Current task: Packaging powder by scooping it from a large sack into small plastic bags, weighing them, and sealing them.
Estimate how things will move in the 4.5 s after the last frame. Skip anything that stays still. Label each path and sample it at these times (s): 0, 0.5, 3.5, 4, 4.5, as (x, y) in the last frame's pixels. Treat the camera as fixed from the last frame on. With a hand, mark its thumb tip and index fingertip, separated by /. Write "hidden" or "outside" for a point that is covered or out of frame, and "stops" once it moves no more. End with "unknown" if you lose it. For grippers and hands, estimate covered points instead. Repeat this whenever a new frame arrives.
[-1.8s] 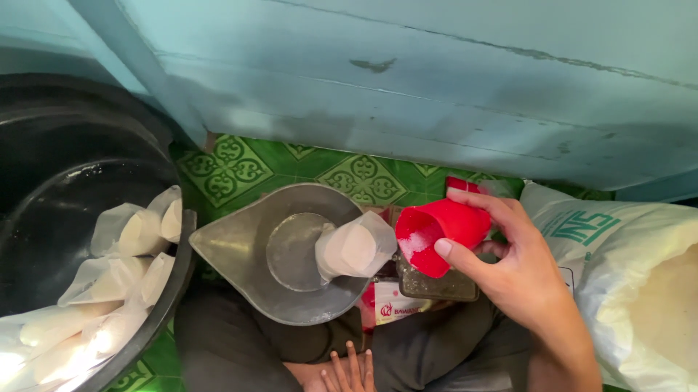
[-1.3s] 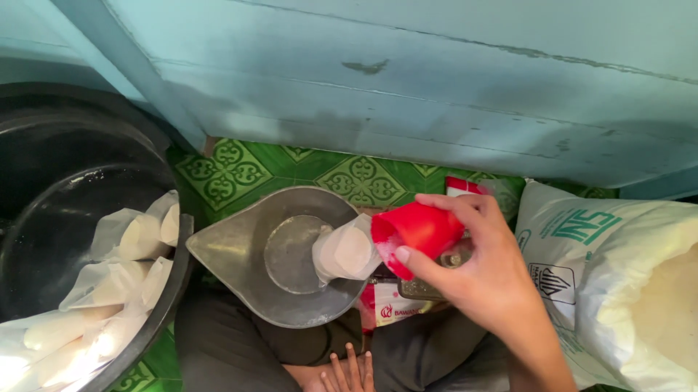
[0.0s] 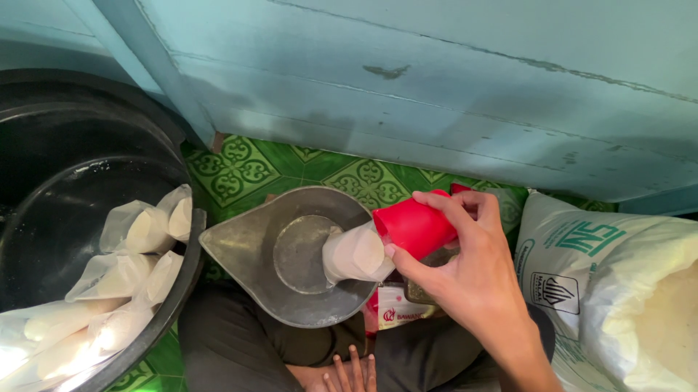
red plastic scoop cup: (417, 226) (416, 226) (689, 311) (682, 323) (682, 323)
right hand: (395, 254)/(419, 201) (397, 247)/(423, 195) outside (655, 319)/(668, 292) (492, 284)/(493, 254)

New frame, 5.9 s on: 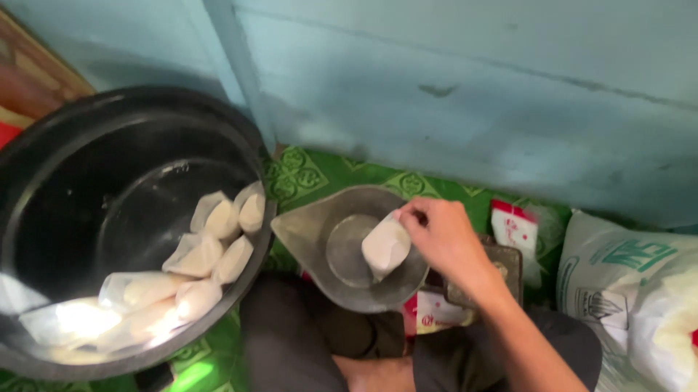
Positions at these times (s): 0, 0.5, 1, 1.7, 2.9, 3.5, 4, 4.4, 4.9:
small clear bag of powder: (386, 245) (390, 247) (407, 239) (447, 355) outside outside outside outside (453, 347)
right hand: (406, 218)/(399, 223) (412, 224)/(407, 226) (440, 222)/(435, 230) (524, 381)/(509, 378) outside outside outside outside (537, 388)/outside

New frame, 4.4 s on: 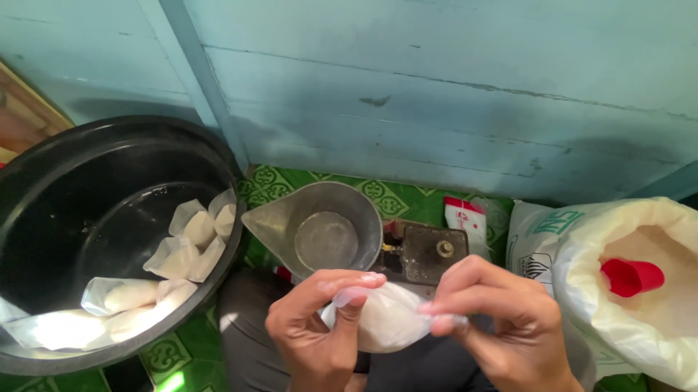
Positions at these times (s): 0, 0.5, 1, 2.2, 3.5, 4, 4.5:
small clear bag of powder: (384, 316) (387, 271) (394, 288) (373, 257) (366, 199) (385, 198) (408, 212)
left hand: (365, 289)/(373, 285) (369, 254)/(380, 244) (378, 270)/(390, 271) (356, 233)/(369, 224) (407, 232)/(391, 198) (411, 241)/(387, 195) (400, 274)/(338, 157)
right hand: (431, 327)/(430, 320) (424, 276)/(428, 280) (433, 287)/(438, 280) (408, 252)/(411, 250) (397, 251)/(401, 225) (408, 278)/(411, 206) (378, 256)/(386, 199)

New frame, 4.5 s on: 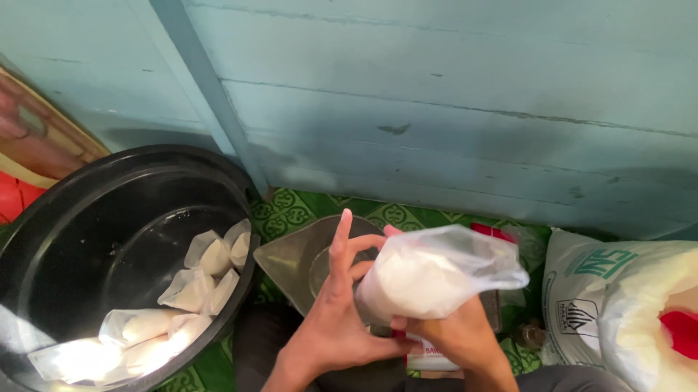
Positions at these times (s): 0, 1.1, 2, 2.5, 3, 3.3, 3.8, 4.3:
small clear bag of powder: (425, 275) (415, 278) (406, 275) (403, 283) (381, 275) (389, 285) (382, 289) (381, 277)
left hand: (414, 350)/(346, 213) (386, 325)/(376, 289) (400, 351)/(383, 267) (396, 339)/(388, 272) (394, 324)/(376, 277) (394, 322)/(385, 274) (400, 348)/(381, 252) (363, 266)/(364, 256)
right hand: (390, 325)/(402, 253) (373, 333)/(399, 258) (368, 316)/(398, 259) (368, 321)/(392, 253) (382, 330)/(390, 258) (419, 338)/(401, 231) (412, 279)/(413, 269) (411, 259)/(409, 249)

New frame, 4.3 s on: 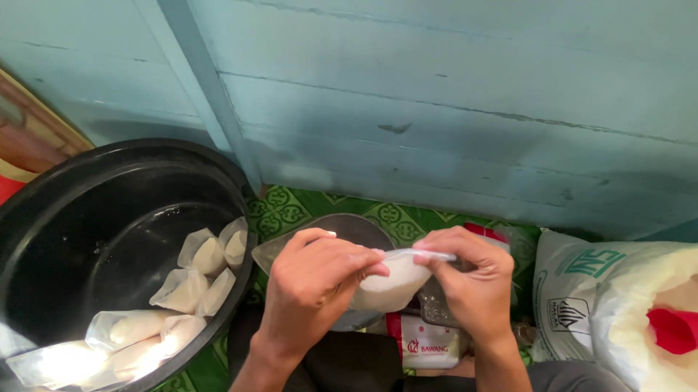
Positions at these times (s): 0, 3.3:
small clear bag of powder: (393, 281) (84, 321)
right hand: (420, 261)/(418, 252) (72, 317)/(82, 314)

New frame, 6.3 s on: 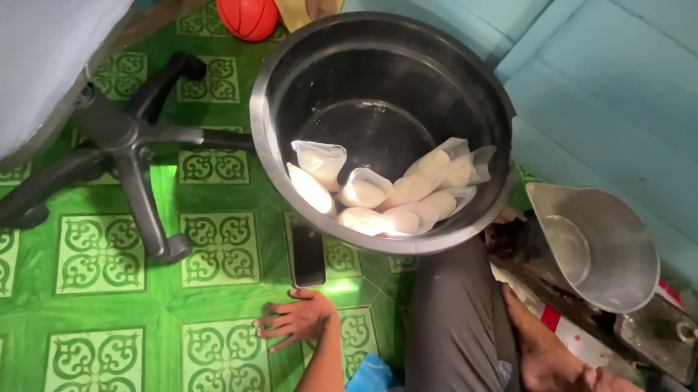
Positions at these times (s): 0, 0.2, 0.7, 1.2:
right hand: (506, 278)/(492, 288) (506, 287)/(465, 304) (564, 352)/(569, 341) (520, 354)/(524, 353)

